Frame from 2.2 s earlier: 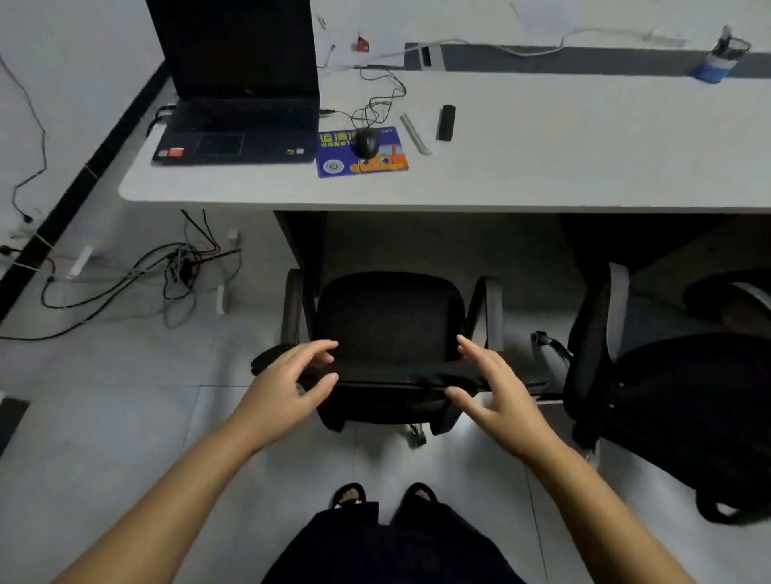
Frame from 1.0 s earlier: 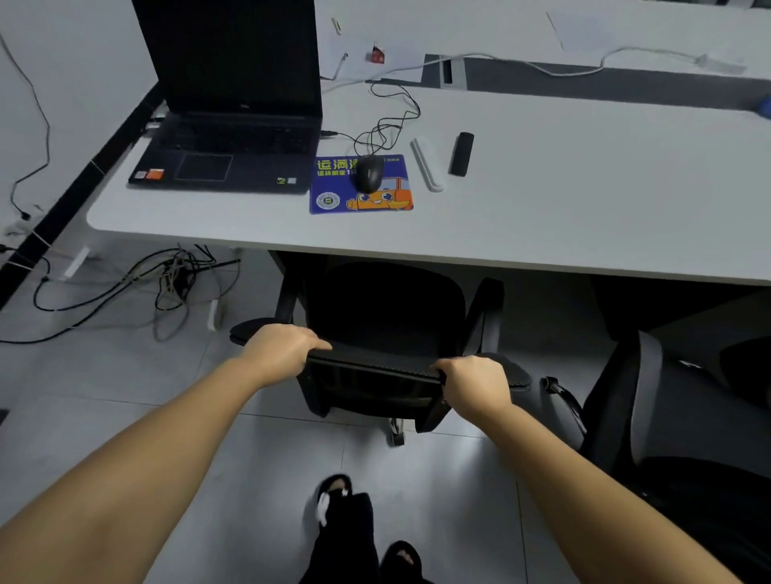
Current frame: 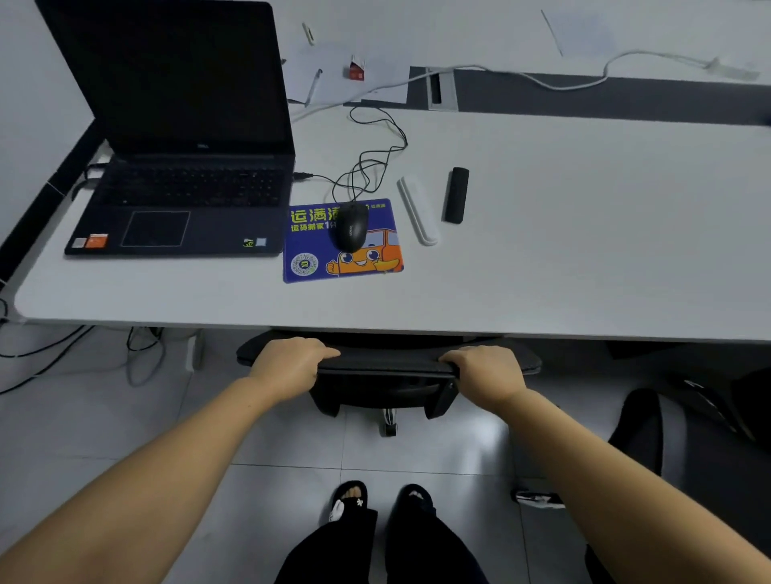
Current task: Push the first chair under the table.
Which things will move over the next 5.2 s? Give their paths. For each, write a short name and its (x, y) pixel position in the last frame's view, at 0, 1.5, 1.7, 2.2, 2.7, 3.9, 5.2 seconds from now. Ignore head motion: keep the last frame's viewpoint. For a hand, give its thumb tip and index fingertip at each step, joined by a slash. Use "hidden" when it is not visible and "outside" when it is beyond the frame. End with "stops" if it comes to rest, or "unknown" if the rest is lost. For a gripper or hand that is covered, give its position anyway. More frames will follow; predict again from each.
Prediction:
black mesh office chair: (387, 373) (385, 342) stops
black mesh office chair: (699, 470) (699, 470) (699, 470) (699, 470) (685, 544) (655, 477) (635, 384)
left hand: (310, 363)/(342, 347) outside outside outside outside outside outside
right hand: (455, 366)/(440, 362) outside unknown

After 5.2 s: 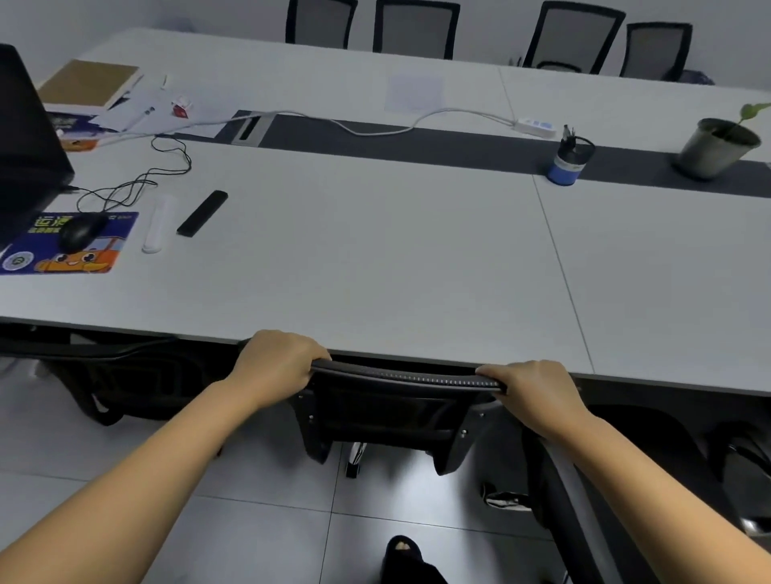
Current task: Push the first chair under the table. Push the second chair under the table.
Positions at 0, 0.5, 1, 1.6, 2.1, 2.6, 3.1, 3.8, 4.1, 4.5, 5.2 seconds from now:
black mesh office chair: (395, 409) (389, 406) (392, 390) stops
black mesh office chair: (638, 494) (638, 494) (638, 494) (638, 494) (638, 494) (638, 494) (638, 494) (701, 534) (717, 519) (723, 476) (694, 443)
left hand: (309, 357)/(330, 362) (307, 369)/(338, 347) outside outside unknown
right hand: (482, 382)/(475, 371) (480, 391)/(476, 361) outside outside unknown

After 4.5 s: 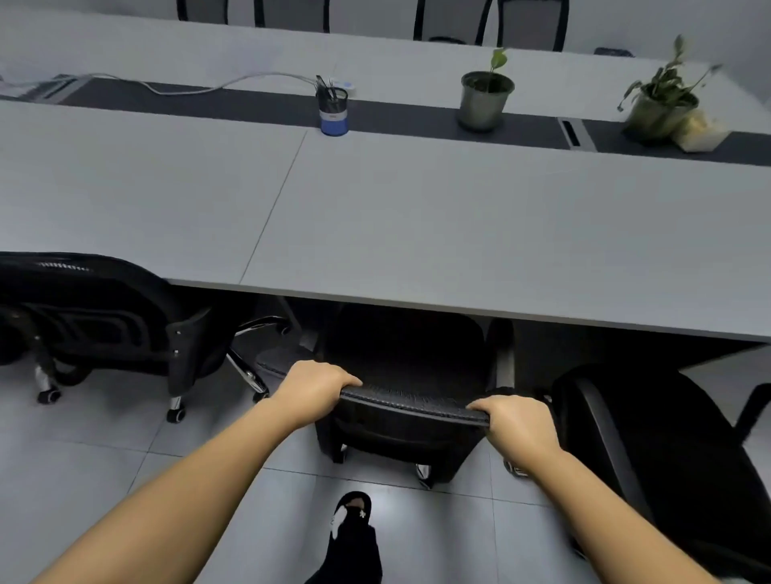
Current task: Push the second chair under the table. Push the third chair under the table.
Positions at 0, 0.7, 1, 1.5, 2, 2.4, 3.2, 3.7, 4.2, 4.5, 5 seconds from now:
black mesh office chair: (404, 391) (379, 361) (377, 359) (737, 431) stops
black mesh office chair: (675, 470) (675, 470) (675, 470) (675, 470) (675, 470) (675, 470) (675, 470) (675, 470) (680, 485) (659, 471) (614, 426)
left hand: (334, 381)/(366, 373) (323, 312)/(349, 306) (323, 318)/(345, 314) (356, 314)/(380, 282) (507, 532)/(552, 487) outside outside outside outside outside outside
right hand: (488, 413)/(462, 397) (453, 328)/(432, 324) (450, 331)/(431, 324) (464, 357)/(484, 312) outside unknown

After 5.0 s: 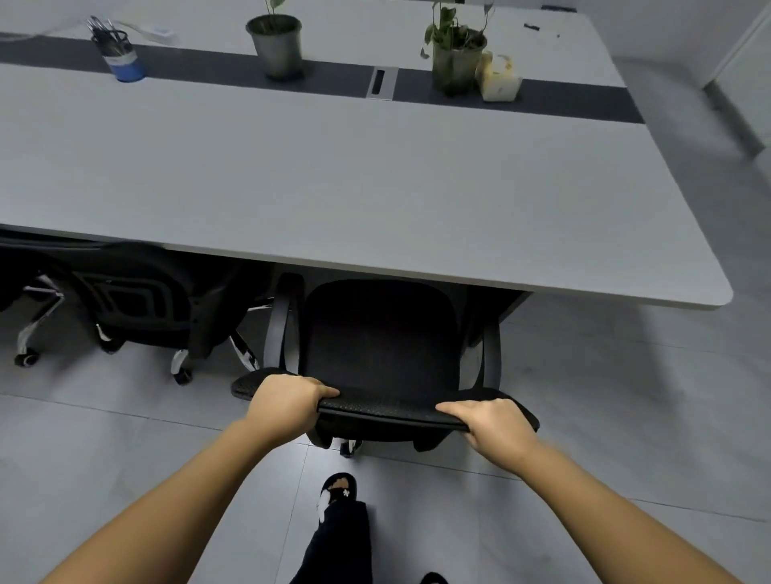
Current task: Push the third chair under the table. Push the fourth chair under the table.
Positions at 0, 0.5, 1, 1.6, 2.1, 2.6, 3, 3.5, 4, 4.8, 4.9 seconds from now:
black mesh office chair: (383, 373) (385, 349) (387, 343) (386, 336) (379, 318) (379, 318) (379, 318) (379, 318) hidden hidden hidden
left hand: (322, 402)/(345, 378) (317, 316)/(343, 308) (338, 278)/(360, 271) (332, 277)/(350, 268) (290, 282)/(309, 249) (397, 364)/(429, 325) (702, 460)/(736, 419) outside outside outside outside
right hand: (465, 460)/(439, 423) (439, 349)/(422, 330) (454, 299)/(432, 290) (438, 297)/(430, 277) (472, 328)/(486, 291) (569, 491)/(612, 454) outside outside outside outside outside

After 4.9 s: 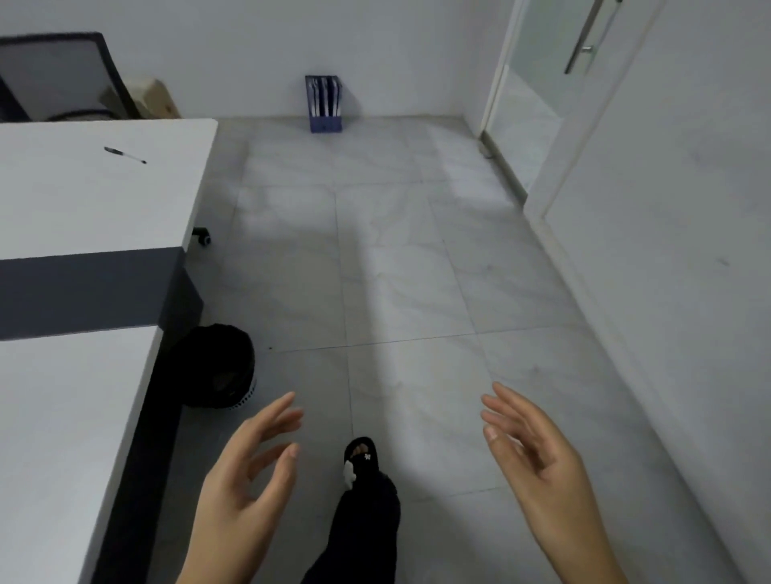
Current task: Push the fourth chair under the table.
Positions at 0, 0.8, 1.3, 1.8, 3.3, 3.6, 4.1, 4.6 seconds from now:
left hand: (299, 461)/(304, 403) (359, 114)/(351, 100) (331, 71)/(325, 50) (260, 18)/(252, 4) outside outside (67, 4)/outside (82, 49)/(71, 54)
right hand: (482, 427)/(490, 387) (438, 114)/(437, 99) (385, 66)/(381, 52) (306, 18)/(301, 8) outside outside outside (18, 49)/(23, 57)

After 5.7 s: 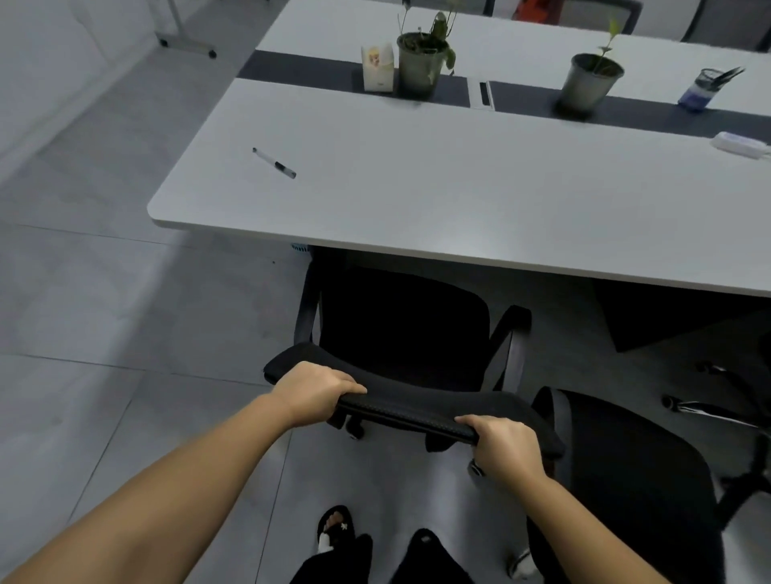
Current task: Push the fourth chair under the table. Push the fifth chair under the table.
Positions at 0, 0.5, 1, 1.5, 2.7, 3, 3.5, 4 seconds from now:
black mesh office chair: (407, 361) (424, 349) (434, 349) (444, 325) (424, 304) stops
left hand: (343, 391)/(372, 383) (385, 374)/(415, 358) (401, 361)/(430, 348) (401, 302)/(422, 298) (417, 287)/(430, 260) (425, 373)/(449, 326) outside outside
right hand: (478, 433)/(453, 407) (538, 423)/(505, 395) (543, 422)/(518, 392) (521, 329)/(503, 318) (510, 312)/(525, 271) (574, 469)/(622, 425) outside unknown

